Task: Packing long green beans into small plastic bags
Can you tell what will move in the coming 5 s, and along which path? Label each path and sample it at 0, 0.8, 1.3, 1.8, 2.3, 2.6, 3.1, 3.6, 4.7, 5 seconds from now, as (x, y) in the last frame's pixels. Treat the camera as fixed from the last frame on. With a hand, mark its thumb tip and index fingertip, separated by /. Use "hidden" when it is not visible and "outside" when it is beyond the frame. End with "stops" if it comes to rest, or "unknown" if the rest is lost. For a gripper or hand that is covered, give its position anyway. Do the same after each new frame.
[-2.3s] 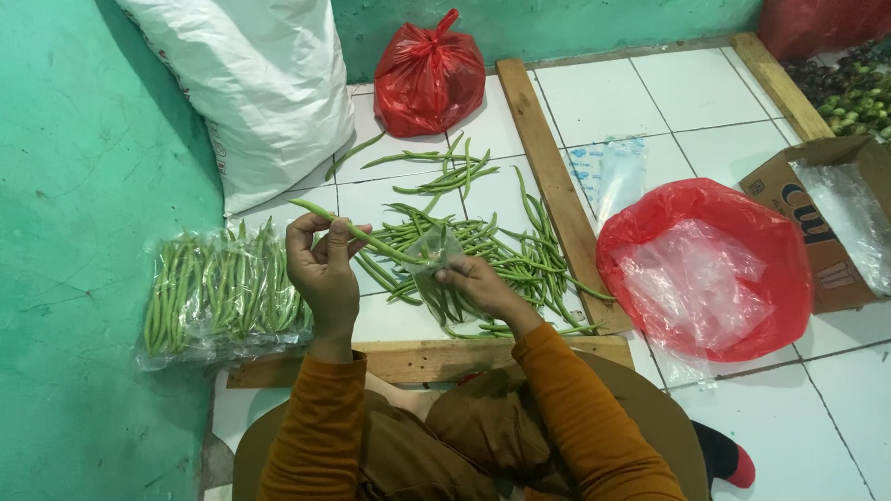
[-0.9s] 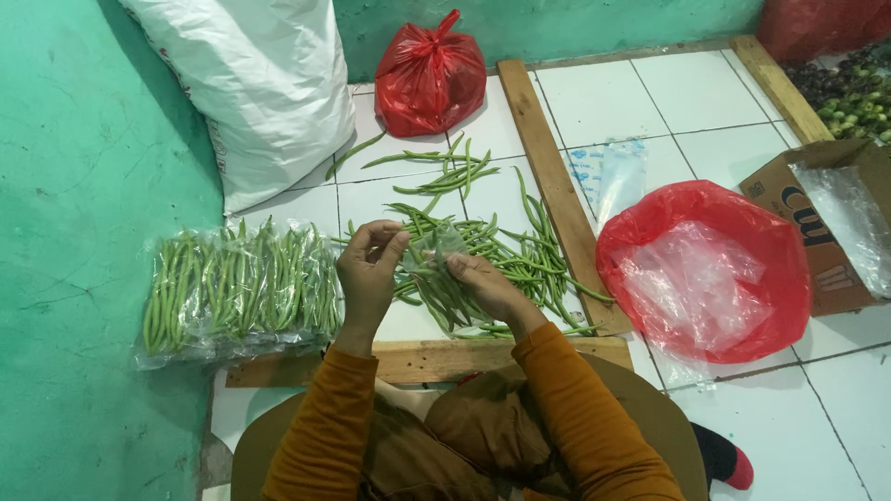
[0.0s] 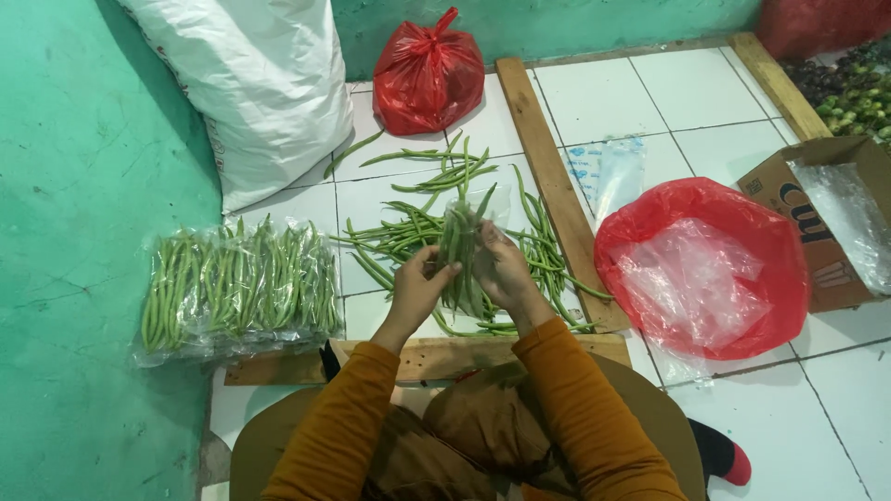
small clear plastic bag of beans: (464, 257) (461, 249) (458, 244) (455, 243) (462, 252) (477, 252) (477, 251) (476, 247) (450, 265) (444, 268)
long green bean: hidden hidden hidden hidden hidden hidden (399, 290) (400, 287) (360, 219) (392, 229)
left hand: (463, 265)/(453, 252) (450, 262)/(441, 263) (470, 270)/(456, 257) (463, 270)/(455, 263) (467, 278)/(460, 265) (436, 261)/(431, 253) (408, 307)/(402, 283) (405, 288)/(404, 285) (301, 216)/(295, 215) (346, 219)/(339, 218)
right hand: (490, 219)/(464, 213) (448, 251)/(452, 233) (455, 245)/(462, 229) (454, 239)/(458, 230) (447, 247)/(450, 237) (473, 234)/(473, 233) (468, 232)/(470, 236) (467, 233)/(468, 239) (443, 263)/(442, 261) (442, 274)/(433, 267)

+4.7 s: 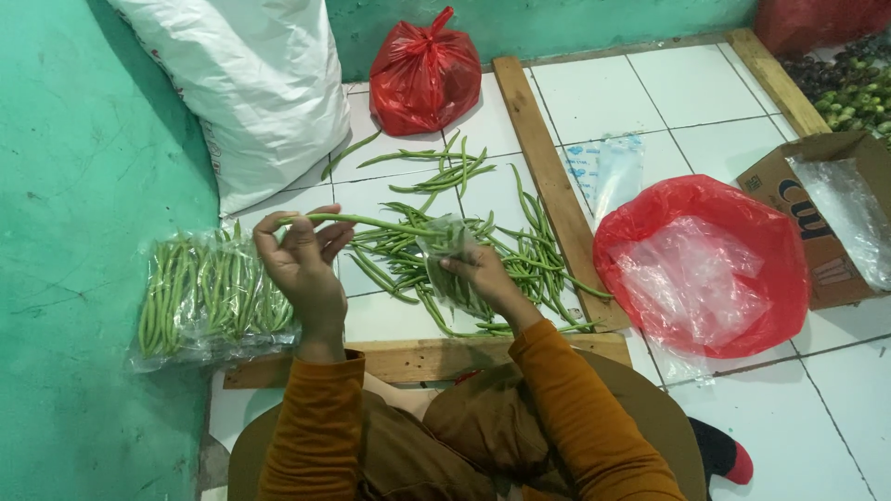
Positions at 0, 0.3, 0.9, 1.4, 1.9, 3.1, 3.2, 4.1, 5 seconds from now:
small clear plastic bag of beans: (448, 264) (442, 268) (438, 275) (441, 277) (445, 276) (460, 259) (459, 259) (460, 257) (469, 252)
long green bean: (356, 220) (389, 229) (394, 239) (426, 261) hidden hidden hidden hidden hidden
left hand: (296, 217)/(290, 217) (342, 220)/(335, 219) (353, 221)/(348, 218) (413, 237)/(407, 241) (438, 249)/(439, 248) (455, 269)/(450, 262) (456, 269)/(451, 262) (460, 272)/(452, 264) (470, 277)/(462, 262)
right hand: (441, 263)/(440, 261) (440, 274)/(431, 267) (439, 267)/(428, 254) (436, 262)/(419, 258) (443, 249)/(424, 246) (485, 218)/(460, 203) (484, 218)/(459, 204) (462, 234)/(456, 215) (455, 240)/(456, 231)

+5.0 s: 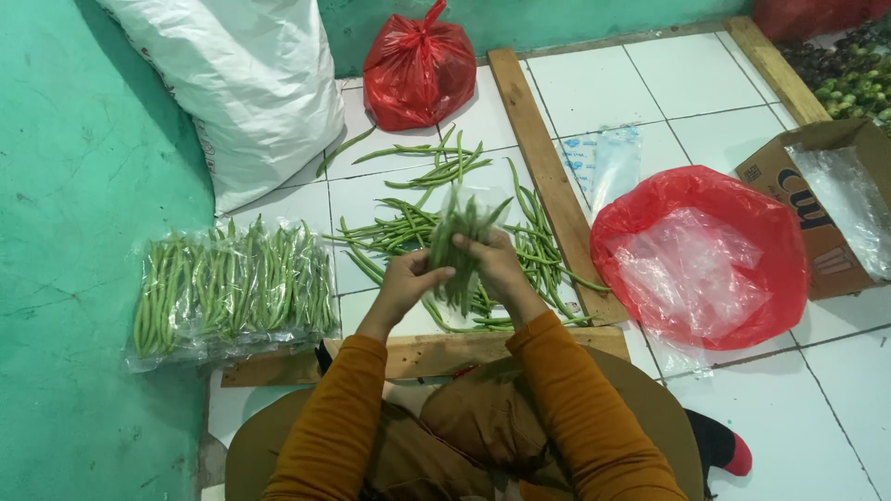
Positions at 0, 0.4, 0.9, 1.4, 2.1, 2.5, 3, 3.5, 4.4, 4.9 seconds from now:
small clear plastic bag of beans: (464, 248) (475, 245) (470, 247) (488, 230) (448, 260) (442, 270) (440, 274) (440, 279) (397, 265) (306, 257)
long green bean: (439, 320) (439, 320) (445, 322) (431, 279) (350, 226) (379, 240) (404, 255) hidden hidden hidden
left hand: (464, 273)/(457, 258) (422, 295)/(430, 285) (435, 317)/(437, 321) (427, 273)/(431, 266) (301, 221)/(297, 211) (357, 222)/(355, 212) (405, 234)/(403, 229) (434, 251)/(431, 238) (370, 329)/(366, 305) (282, 304)/(255, 291)
right hand: (449, 237)/(450, 228) (459, 229)/(469, 221) (458, 233)/(461, 221) (478, 216)/(481, 206) (439, 270)/(436, 258) (433, 278)/(425, 262) (432, 280)/(421, 261) (426, 278)/(415, 270) (360, 237)/(371, 249) (280, 237)/(285, 225)

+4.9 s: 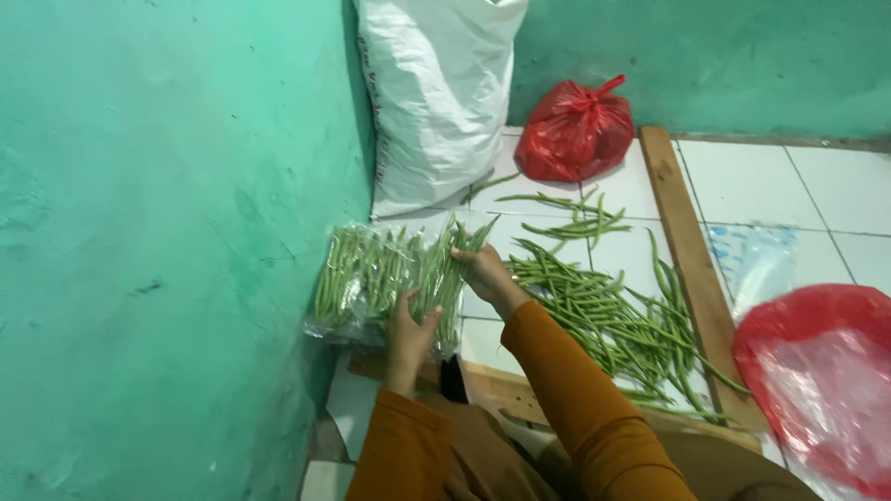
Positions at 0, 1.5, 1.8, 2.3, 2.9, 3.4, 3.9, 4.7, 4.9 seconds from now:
small clear plastic bag of beans: (445, 271) (431, 290) (443, 295) stops
small clear plastic bag: hidden hidden hidden hidden hidden hidden (814, 407) (696, 325) (639, 307)
left hand: (444, 309)/(418, 290) (411, 292)/(412, 267) (418, 297)/(411, 270) (494, 304)/(479, 278) (729, 392)/(713, 363) (793, 445)/(805, 418) (796, 405)/(793, 385) (688, 342)/(659, 295) (650, 330)/(612, 288)
right hand: (446, 249)/(449, 239) (415, 282)/(418, 251) (435, 298)/(444, 264) (566, 311)/(575, 280) (773, 378)/(791, 355) (801, 423)/(847, 403) (804, 426)/(820, 415) (708, 309)/(719, 305) (646, 304)/(654, 301)

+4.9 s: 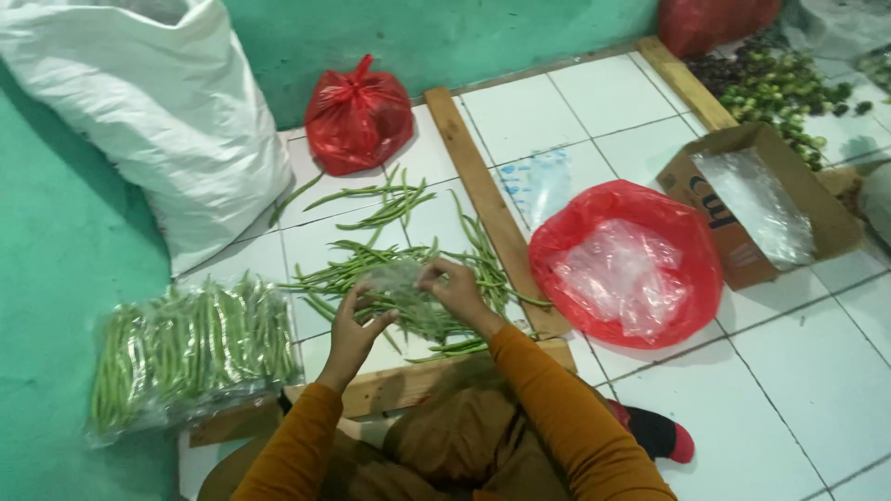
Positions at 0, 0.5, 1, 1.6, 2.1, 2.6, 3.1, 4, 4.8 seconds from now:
small clear plastic bag: (401, 289) (352, 300) (354, 301) (361, 302) (355, 295) (361, 294) (385, 301) (388, 285) (387, 289)
long green bean: hidden hidden (435, 304) (435, 260) (435, 236) (420, 254) (396, 274) (398, 299) (404, 295)
long green bean: hidden hidden hidden hidden hidden hidden (306, 315) (306, 315) (330, 320)
left hand: (401, 313)/(372, 283) (346, 297)/(342, 298) (347, 296)/(347, 308) (354, 304)/(348, 308) (347, 295)/(343, 299) (351, 296)/(348, 299) (374, 298)/(382, 292) (385, 305)/(385, 295) (384, 351)/(377, 341)
right hand: (414, 282)/(417, 278) (423, 316)/(432, 311) (436, 331)/(443, 324) (443, 261)/(447, 262) (482, 226)/(477, 224) (466, 235)/(462, 230) (410, 258)/(414, 246) (385, 293)/(384, 286) (391, 294)/(393, 291)

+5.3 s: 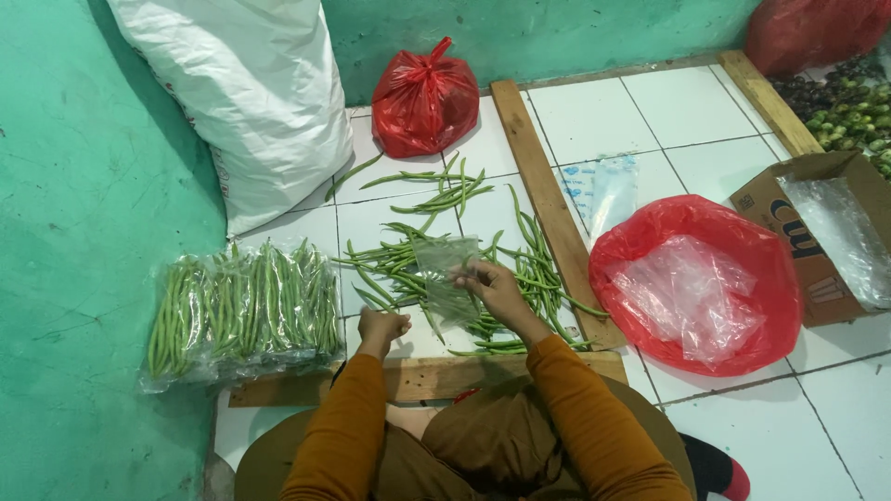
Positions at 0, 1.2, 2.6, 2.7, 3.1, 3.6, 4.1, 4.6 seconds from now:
small clear plastic bag: (448, 276) (438, 291) (445, 282) (449, 282) (461, 268) stops
long green bean: (466, 283) hidden (458, 285) (459, 281) (478, 266) stops
long green bean: (376, 302) (338, 283) (432, 295) (435, 293) (443, 277) stops
left hand: (409, 320)/(386, 308) (414, 265)/(410, 261) (427, 276)/(423, 270) (428, 275)/(425, 271) (407, 267)/(403, 259) (435, 323)/(433, 312) (434, 293)/(428, 285) (420, 274)/(434, 282)
right hand: (454, 282)/(455, 278) (442, 300)/(438, 293) (440, 294)/(438, 271) (437, 302)/(435, 275) (456, 278)/(457, 264) stops

